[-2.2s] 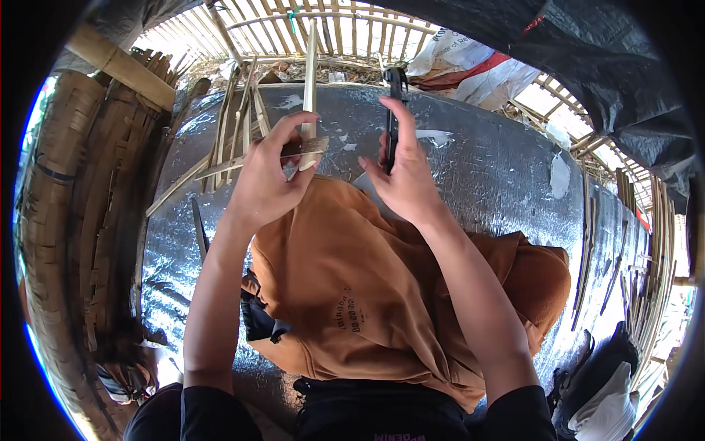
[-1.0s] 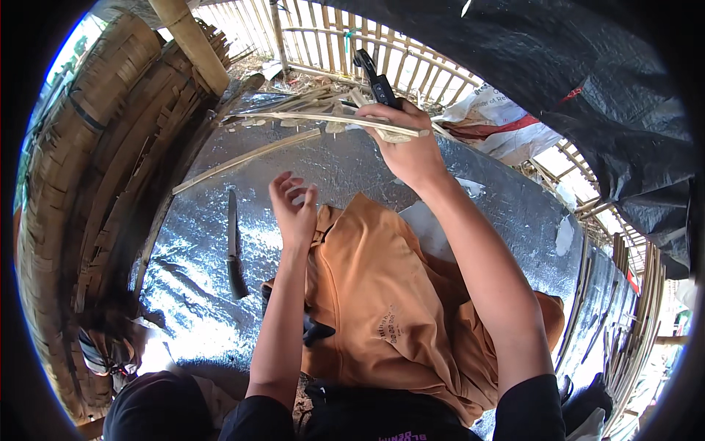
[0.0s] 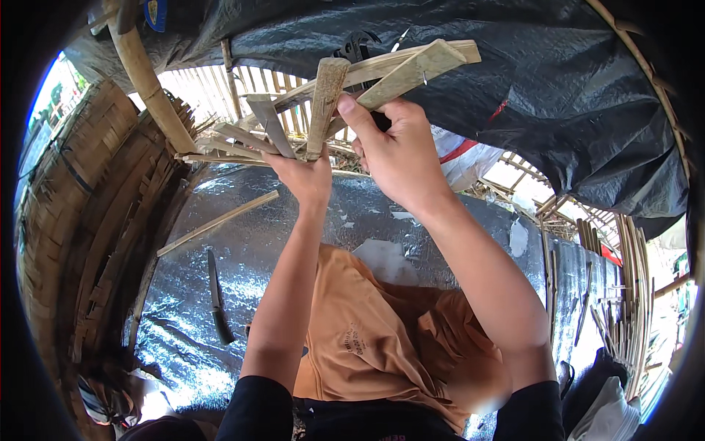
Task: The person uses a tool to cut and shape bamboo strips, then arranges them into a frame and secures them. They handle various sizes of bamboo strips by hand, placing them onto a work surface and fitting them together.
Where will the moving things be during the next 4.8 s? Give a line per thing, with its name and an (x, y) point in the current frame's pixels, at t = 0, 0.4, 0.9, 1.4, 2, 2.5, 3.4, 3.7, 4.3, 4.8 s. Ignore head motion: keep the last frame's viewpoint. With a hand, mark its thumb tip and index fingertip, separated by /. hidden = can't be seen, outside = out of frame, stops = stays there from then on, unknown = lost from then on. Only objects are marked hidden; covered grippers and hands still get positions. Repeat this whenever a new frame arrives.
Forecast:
small black hammer: (366, 79) (425, 137) (430, 203) (409, 236) (471, 237) (436, 246) (428, 247) (425, 248) (424, 249) (428, 244)
bamboo slat frame: (300, 127) (294, 111) (326, 170) (327, 210) (316, 222) stops
left hand: (324, 139)/(264, 139) (300, 152)/(264, 143) (314, 202)/(299, 168) (314, 237)/(310, 197) (306, 234)/(306, 206) (370, 250)/(370, 229) (399, 258)/(393, 228) unknown
right hand: (339, 107)/(341, 119) (422, 79)/(408, 112) (435, 172)/(415, 181) (405, 223)/(395, 226) (468, 246)/(483, 234) (437, 255)/(445, 245) (429, 256)/(435, 249) (425, 260)/(432, 253) (424, 260)/(433, 253) (428, 254)/(435, 247)

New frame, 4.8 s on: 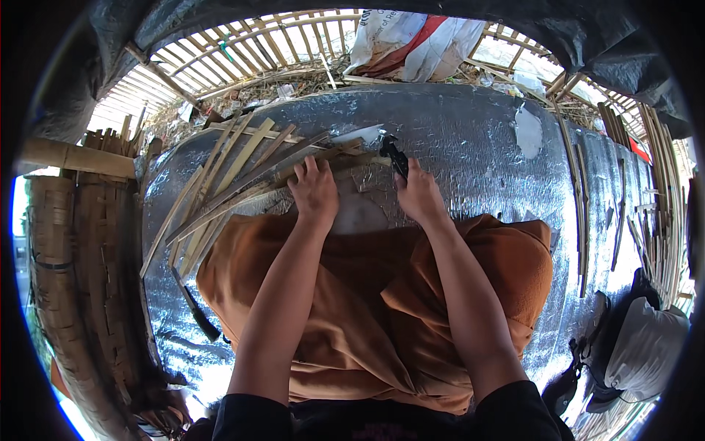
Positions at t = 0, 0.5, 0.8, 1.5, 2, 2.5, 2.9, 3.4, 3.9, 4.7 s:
small black hammer: (399, 162) (407, 155) (424, 162) (432, 183) stops
bamboo slat frame: (264, 179) (259, 179) (240, 183) (240, 183) (232, 182) (241, 179) (250, 173) (249, 179) (238, 187) (236, 202)
left hand: (324, 182)/(319, 169) (329, 189)/(323, 173) (288, 178)/(285, 167) (218, 244)/(215, 234) (207, 226)/(207, 226) (229, 253)/(227, 256) (223, 253)/(214, 255) (210, 256)/(199, 264) (214, 253)/(202, 268) (206, 266)/(210, 272)
right hand: (399, 178)/(409, 165) (406, 169)/(414, 160) (422, 171)/(437, 164) (293, 199)/(281, 182) (290, 201)/(280, 185) (294, 221)/(282, 214) (269, 190)/(263, 174) (268, 214)/(268, 206) (259, 173)/(254, 163) (270, 200)/(259, 187)

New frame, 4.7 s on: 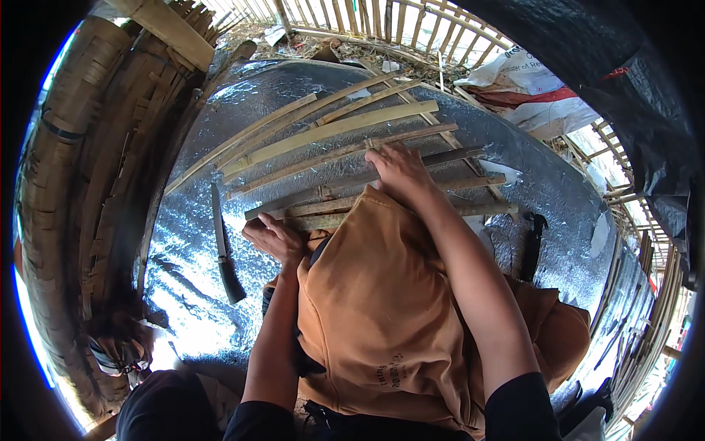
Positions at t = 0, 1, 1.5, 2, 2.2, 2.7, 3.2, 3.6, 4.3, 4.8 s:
bamboo slat frame: (347, 163) (350, 158) (348, 160) (344, 162) (343, 162) (383, 147) stops
left hand: (262, 214)/(259, 221) (266, 212)/(257, 221) (268, 212)/(257, 221) (271, 211)/(256, 220) (274, 210)/(258, 218) (267, 205)/(258, 216) (288, 257)/(301, 249) (208, 304)/(222, 307) (365, 231)/(339, 226) (272, 213)/(266, 216)
right hand: (378, 179)/(373, 160) (377, 114)/(394, 85) (368, 118)/(394, 89) (357, 120)/(385, 84) (318, 128)/(324, 99) (400, 276)/(410, 234) (416, 309)/(429, 259) (447, 329)/(435, 281) (431, 321)/(430, 264) (441, 293)/(450, 260)

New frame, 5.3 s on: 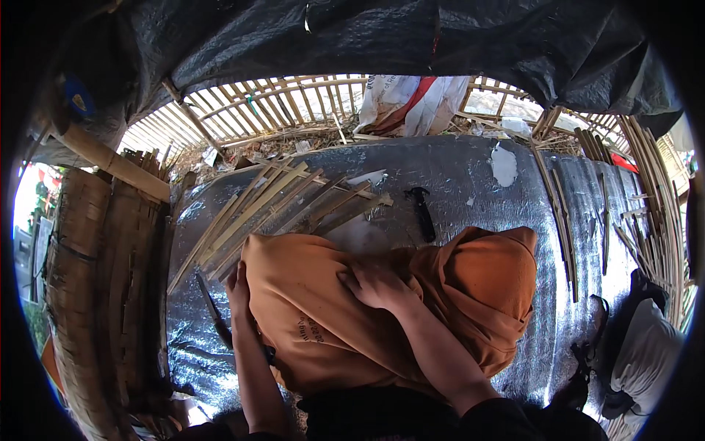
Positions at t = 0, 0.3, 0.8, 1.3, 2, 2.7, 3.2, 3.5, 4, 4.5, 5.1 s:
left hand: (240, 261)/(242, 268) (193, 255)/(203, 266) (236, 275)/(243, 278) (220, 283)/(227, 281) (257, 310)/(273, 305) (246, 254)/(235, 235) (251, 249)/(273, 249) (250, 250)/(271, 248) (249, 235)/(247, 228) (373, 243)/(357, 210) (375, 242)/(358, 209)
right hand: (343, 275)/(351, 267) (358, 289)/(366, 270) (372, 277)/(382, 257) (379, 280)/(385, 256) (380, 280)/(384, 257) (383, 282)/(387, 259) (380, 282)/(386, 262) (378, 280)/(386, 264) (377, 284)/(385, 269) stops

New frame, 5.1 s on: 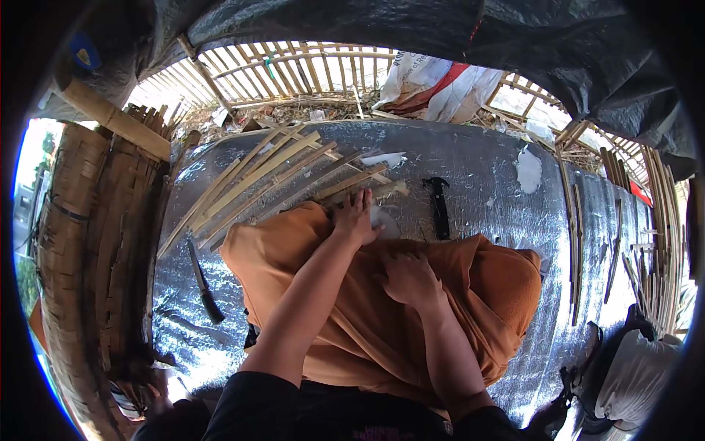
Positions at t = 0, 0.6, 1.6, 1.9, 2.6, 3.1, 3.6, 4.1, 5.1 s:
single bamboo strip: (196, 205) (196, 205) (196, 205) (196, 205) (195, 206) (196, 210) (217, 179) (222, 178) (223, 174)
left hand: (380, 228)/(367, 189) (376, 214)/(367, 192) (387, 226)/(381, 192) (381, 220)/(377, 181) (220, 188)/(214, 180) (221, 184)/(216, 183) (245, 141)/(244, 147) (249, 135)/(249, 151) (251, 131)/(247, 148)
right hand: (376, 277)/(386, 262) (378, 275)/(386, 257) (388, 262)/(399, 234) (445, 211)/(461, 199) (442, 235)/(460, 202) (439, 230)/(457, 204) (440, 234)/(456, 211) stops

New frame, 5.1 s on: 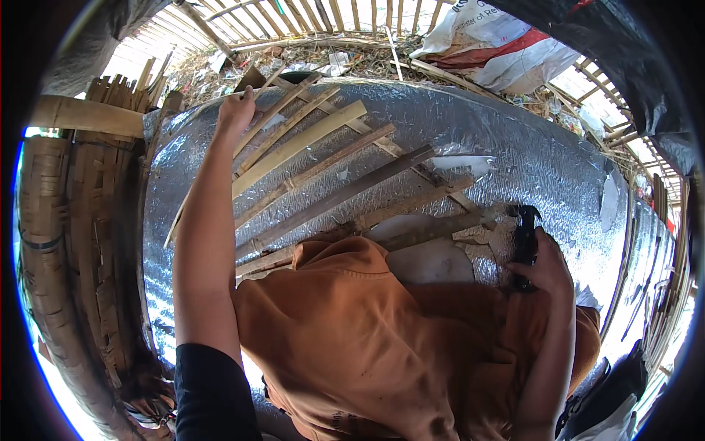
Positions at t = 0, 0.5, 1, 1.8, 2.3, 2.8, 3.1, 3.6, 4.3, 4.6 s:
single bamboo strip: (211, 154) (213, 154) (211, 154) (211, 156) (216, 134) (228, 102) (233, 101) (219, 122) (211, 155) (211, 157)
left hand: (250, 87)/(246, 110) (251, 86)/(248, 112) (249, 86)/(248, 114) (246, 87)/(249, 115) (236, 92)/(231, 109) (220, 96)/(218, 102) (231, 97)/(219, 108) (244, 90)/(237, 99) (261, 96)/(253, 100) (263, 96)/(254, 102)

